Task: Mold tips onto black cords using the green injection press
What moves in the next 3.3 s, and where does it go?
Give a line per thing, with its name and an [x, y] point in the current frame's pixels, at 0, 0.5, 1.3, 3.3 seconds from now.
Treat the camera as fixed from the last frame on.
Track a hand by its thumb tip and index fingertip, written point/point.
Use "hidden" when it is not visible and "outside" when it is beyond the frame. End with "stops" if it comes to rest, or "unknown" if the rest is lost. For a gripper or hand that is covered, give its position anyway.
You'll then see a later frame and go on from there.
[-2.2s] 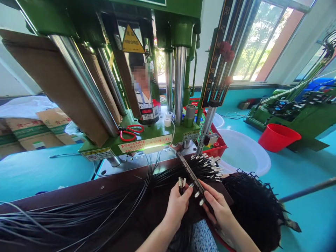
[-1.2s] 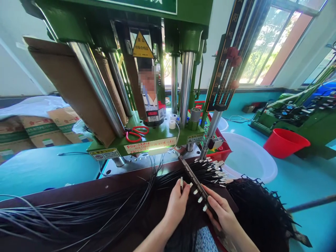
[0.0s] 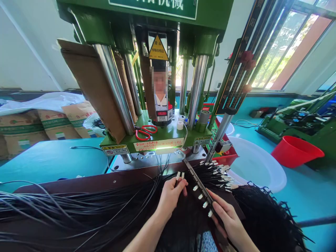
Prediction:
bunch of black cords: [161, 170] [161, 170] [161, 170] [164, 158]
left hand: [188, 180]/[189, 188] [193, 183]/[189, 193] [185, 176]/[182, 185] [167, 153]/[168, 153]
right hand: [212, 201]/[204, 189] [210, 204]/[202, 191] [210, 202]/[201, 191] [156, 134]/[156, 138]

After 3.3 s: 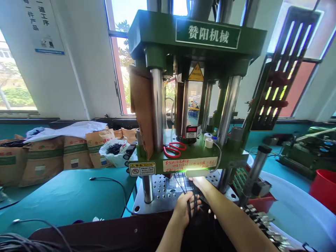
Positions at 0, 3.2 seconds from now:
bunch of black cords: [191, 200] [81, 204]
left hand: [193, 192]/[193, 192] [75, 188]/[74, 194]
right hand: [181, 169]/[180, 173] [218, 191]/[218, 191]

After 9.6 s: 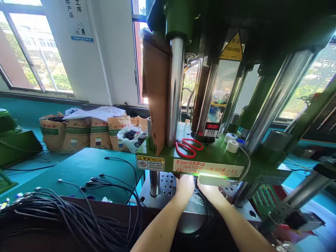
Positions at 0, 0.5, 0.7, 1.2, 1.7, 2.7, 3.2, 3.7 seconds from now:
right hand: [199, 172]/[196, 175] [195, 175]/[193, 174] [196, 174]/[194, 174] [205, 179]/[202, 178] [204, 176]/[198, 177] [191, 184]/[193, 182] [200, 186]/[201, 180] [195, 179]/[197, 176]

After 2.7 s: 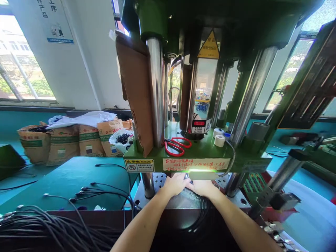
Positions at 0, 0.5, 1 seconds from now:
right hand: [185, 180]/[187, 179] [193, 181]/[195, 176] [189, 176]/[191, 172]

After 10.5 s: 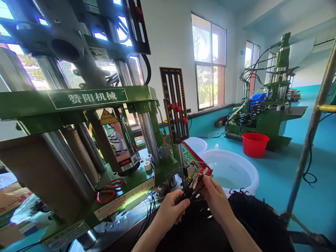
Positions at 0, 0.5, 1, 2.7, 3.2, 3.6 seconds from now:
slotted metal jig bar: hidden hidden hidden hidden [162, 194] [180, 211]
bunch of black cords: [190, 191] [188, 181] [201, 188] hidden [154, 241] [167, 238]
left hand: [191, 199]/[186, 204] [189, 183]/[186, 191] [207, 195]/[205, 188] [183, 242]/outside [157, 235]/[163, 243] [170, 231]/[173, 242]
right hand: [204, 176]/[197, 173] [203, 181]/[197, 179] [200, 188]/[198, 185] outside [171, 198]/[167, 198] [189, 220]/[184, 212]

